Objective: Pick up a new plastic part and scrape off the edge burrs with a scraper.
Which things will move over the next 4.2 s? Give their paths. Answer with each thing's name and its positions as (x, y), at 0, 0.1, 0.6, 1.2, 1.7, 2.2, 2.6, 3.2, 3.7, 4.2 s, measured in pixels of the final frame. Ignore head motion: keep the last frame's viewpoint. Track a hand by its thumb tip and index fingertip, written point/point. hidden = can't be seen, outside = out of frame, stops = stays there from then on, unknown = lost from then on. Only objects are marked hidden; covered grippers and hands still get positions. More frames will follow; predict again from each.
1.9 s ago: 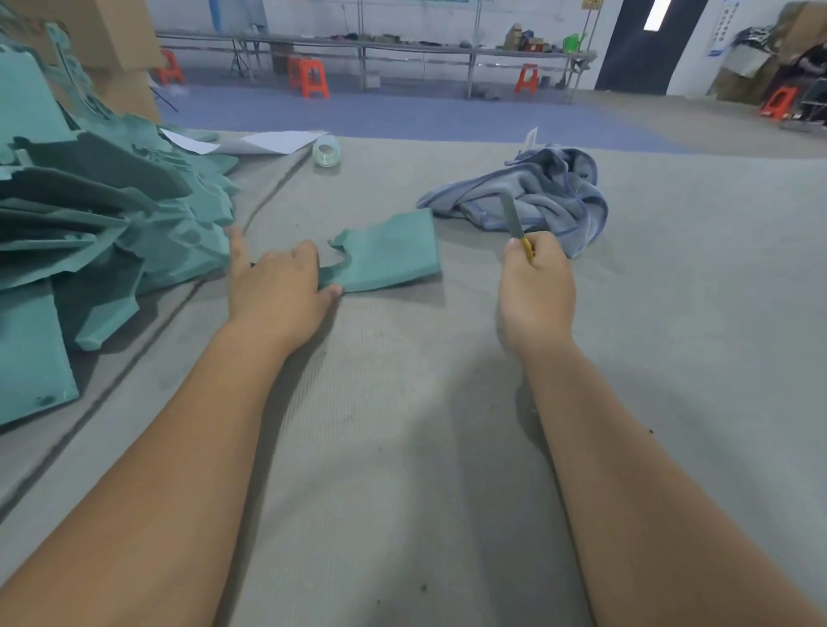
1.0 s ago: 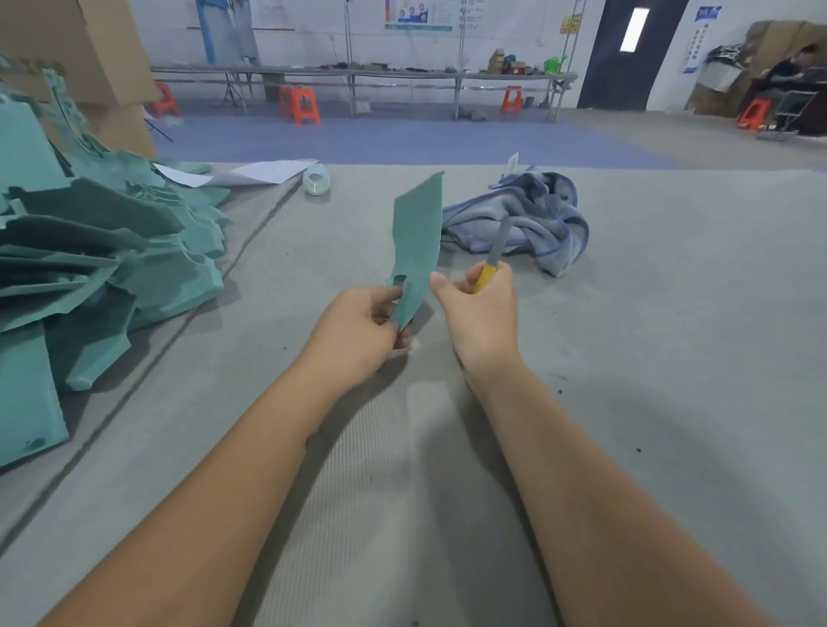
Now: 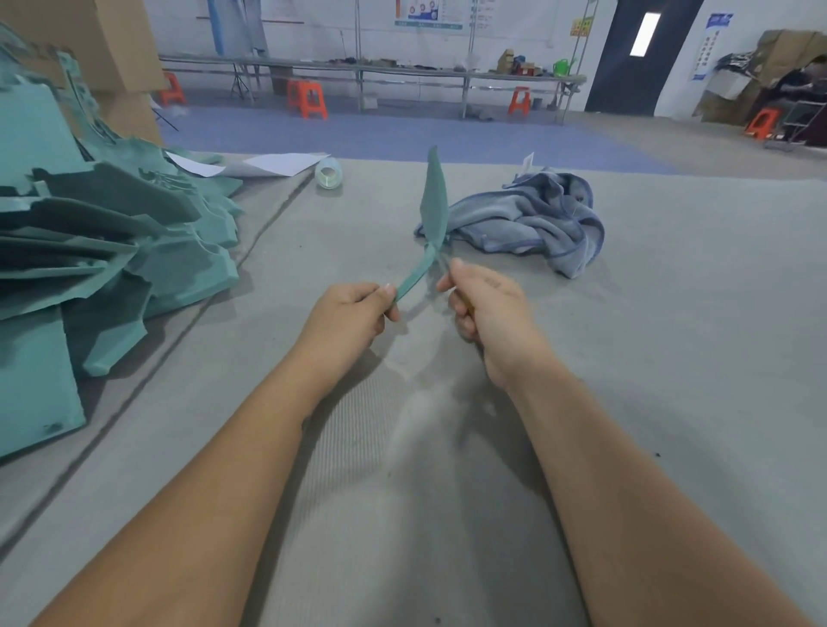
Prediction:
teal plastic part with a thin curved arm: (434, 213) (425, 214) (428, 217) (431, 224) (430, 225) (428, 226) (432, 221) (436, 216) (457, 219) (461, 237)
yellow-handled scraper knife: (451, 278) (434, 295) (415, 303) (419, 296) (404, 310) (413, 301) (401, 298) (467, 273) (459, 276) (491, 269)
left hand: (387, 284)/(394, 318) (378, 282)/(388, 312) (366, 298)/(384, 313) (360, 302)/(372, 313) (364, 300)/(371, 310) (364, 302)/(372, 315) (383, 301)/(388, 320) (371, 311)/(380, 326) (377, 317)/(381, 343) (356, 328)/(351, 353)
right hand: (451, 260)/(440, 290) (427, 276)/(427, 304) (418, 294)/(413, 317) (420, 288)/(415, 311) (407, 298)/(408, 318) (415, 288)/(414, 312) (401, 287)/(396, 309) (467, 266)/(459, 283) (461, 263)/(452, 281) (494, 232)/(483, 268)

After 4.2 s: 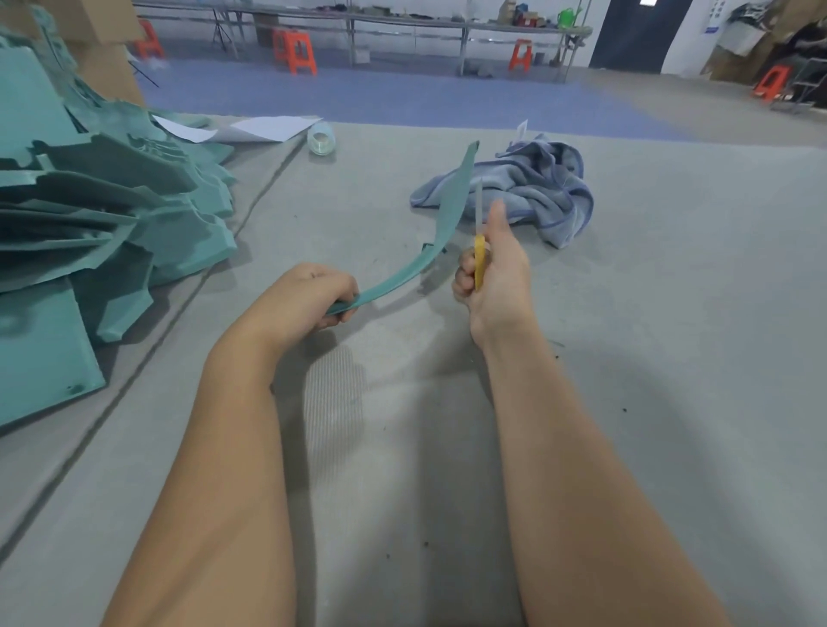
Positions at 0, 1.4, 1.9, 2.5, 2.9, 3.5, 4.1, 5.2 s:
teal plastic part with a thin curved arm: (451, 209) (432, 219) (440, 218) (432, 213) (430, 220) (430, 214) (433, 216) (424, 223)
yellow-handled scraper knife: (479, 240) (415, 283) (435, 255) (430, 245) (528, 201) (414, 250) (426, 238) (411, 247)
left hand: (352, 297)/(348, 320) (393, 271)/(369, 305) (393, 267)/(366, 304) (385, 260)/(365, 298) (385, 260)/(389, 280) (389, 250)/(374, 281) (389, 250)/(375, 285) (385, 250)/(361, 295)
right hand: (483, 204)/(472, 239) (419, 272)/(423, 295) (442, 245)/(441, 265) (439, 230)/(436, 256) (537, 193)/(531, 215) (421, 237)/(420, 263) (431, 226)/(434, 249) (415, 229)/(418, 260)

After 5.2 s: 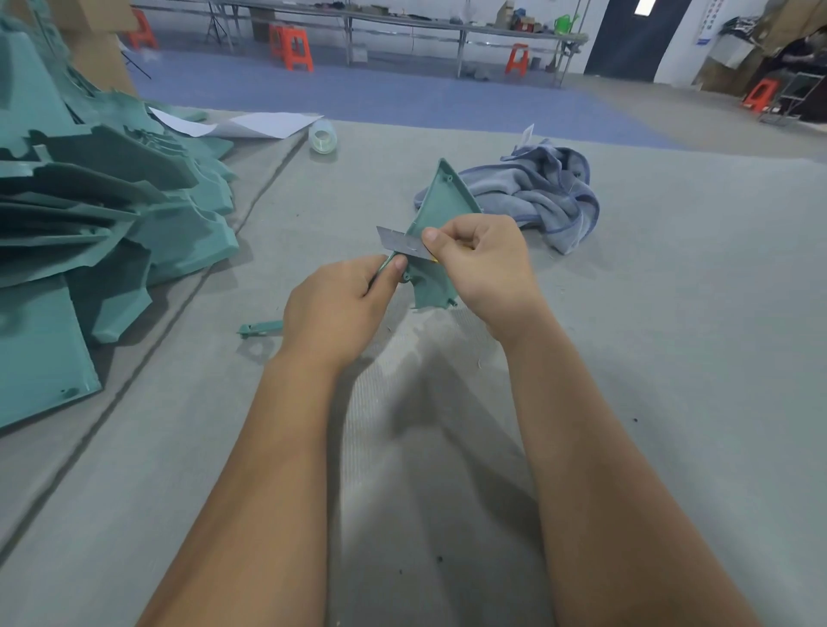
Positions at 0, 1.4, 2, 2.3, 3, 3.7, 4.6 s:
teal plastic part with a thin curved arm: (435, 225) (441, 226) (441, 242) (441, 232) (439, 243) (440, 245) (447, 244)
yellow-handled scraper knife: (421, 249) (434, 246) (450, 229) (431, 249) (447, 233) (457, 230) (479, 201)
left hand: (394, 252)/(368, 298) (399, 247)/(379, 284) (399, 247)/(378, 286) (402, 248)/(383, 284) (402, 253)/(376, 290) (400, 255)/(382, 299) (401, 255)/(366, 293)
right hand: (426, 231)/(428, 264) (443, 237)/(436, 259) (458, 224)/(458, 246) (438, 238)/(448, 264) (455, 227)/(454, 247) (465, 223)/(458, 241) (489, 193)/(485, 213)

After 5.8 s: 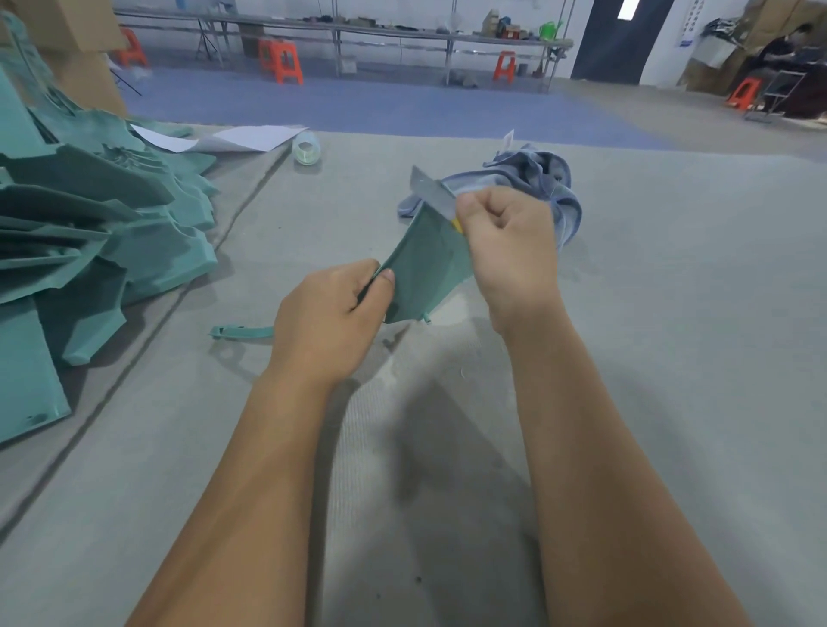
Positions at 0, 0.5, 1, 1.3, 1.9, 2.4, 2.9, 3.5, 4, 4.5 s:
teal plastic part with a thin curved arm: (428, 259) (416, 260) (427, 255) (412, 251) (425, 250) (398, 249) (408, 250) (408, 252) (404, 240) (426, 291)
yellow-handled scraper knife: (450, 212) (422, 230) (450, 212) (410, 236) (454, 217) (414, 237) (434, 216) (429, 215) (518, 226) (508, 272)
left hand: (383, 268)/(351, 306) (376, 267)/(354, 305) (386, 267)/(362, 300) (384, 262)/(370, 291) (387, 273)/(365, 307) (367, 262)/(352, 303) (370, 271)/(344, 310) (367, 271)/(341, 313) (358, 249)/(344, 286) (347, 315)/(398, 282)
right hand: (459, 199)/(463, 238) (433, 212)/(438, 254) (459, 195)/(462, 239) (422, 216)/(436, 259) (465, 200)/(476, 239) (424, 219)/(429, 256) (449, 198)/(447, 237) (444, 198)/(444, 236) (502, 222)/(505, 234) (499, 253)/(493, 256)

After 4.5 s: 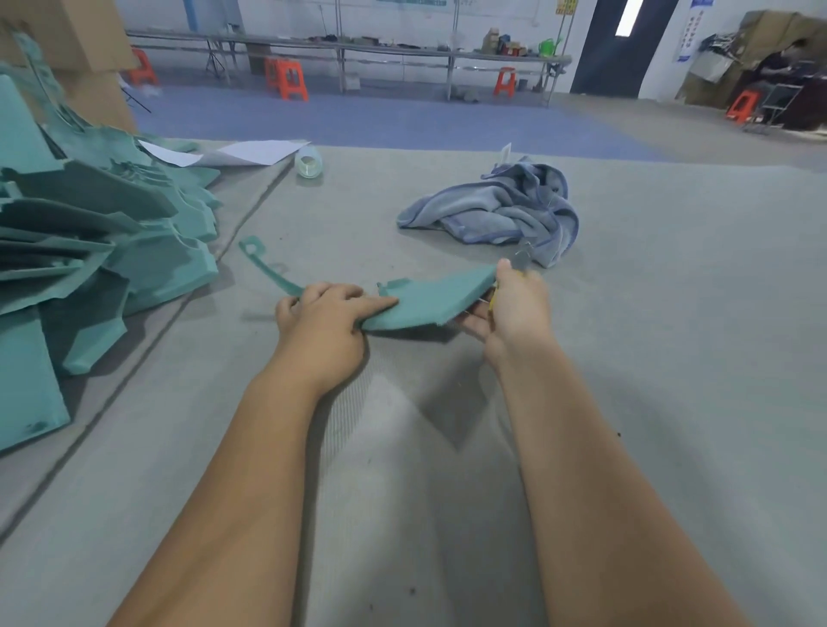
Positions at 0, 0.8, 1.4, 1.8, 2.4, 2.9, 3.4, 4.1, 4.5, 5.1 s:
teal plastic part with a thin curved arm: (424, 301) (370, 259) (347, 267) (344, 237) (332, 226) (356, 242) (362, 250) (354, 248) (351, 244) (358, 245)
yellow-handled scraper knife: (505, 282) (420, 253) (447, 275) (429, 257) (377, 295) (408, 272) (397, 286) (395, 292) (377, 314) (383, 316)
left hand: (345, 325)/(396, 292) (280, 254)/(343, 278) (328, 284)/(334, 279) (351, 274)/(346, 251) (342, 267)/(344, 269) (350, 279)/(357, 274) (355, 290)/(360, 280) (347, 290)/(357, 280) stops
right hand: (496, 263)/(490, 266) (401, 261)/(401, 259) (449, 248)/(412, 265) (444, 239)/(408, 257) (379, 288)/(373, 306) (417, 271)/(411, 290) (405, 284)/(400, 303) (402, 290)/(400, 310) (380, 305)/(386, 327) (387, 301)/(391, 323)

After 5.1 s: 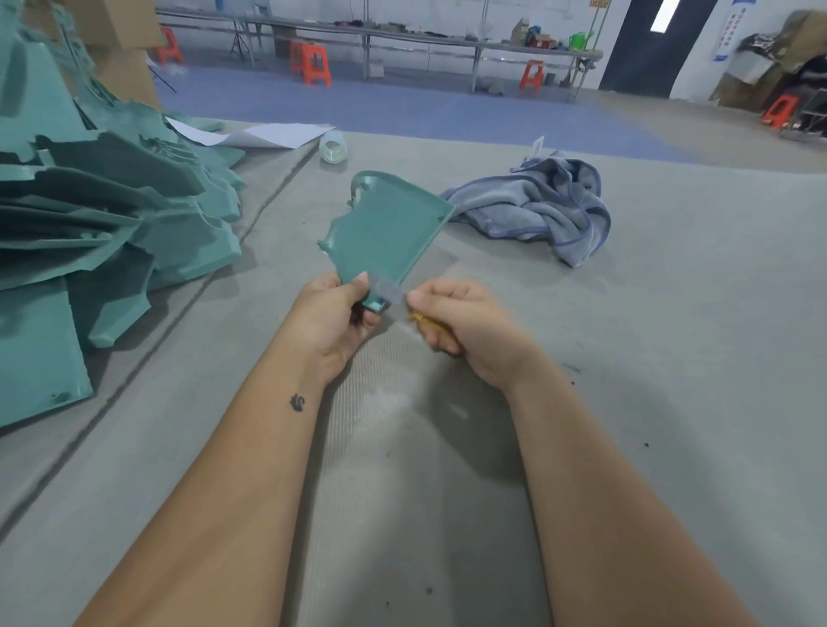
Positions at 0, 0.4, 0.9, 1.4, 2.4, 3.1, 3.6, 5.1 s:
yellow-handled scraper knife: (407, 306) (401, 302) (406, 295) (474, 263) (398, 305) (407, 295) (409, 290) (507, 248)
right hand: (411, 292)/(415, 315) (408, 293)/(408, 315) (419, 282)/(417, 300) (472, 258)/(464, 269) (404, 293)/(405, 314) (410, 281)/(408, 304) (416, 281)/(408, 300) (481, 253)/(492, 252)

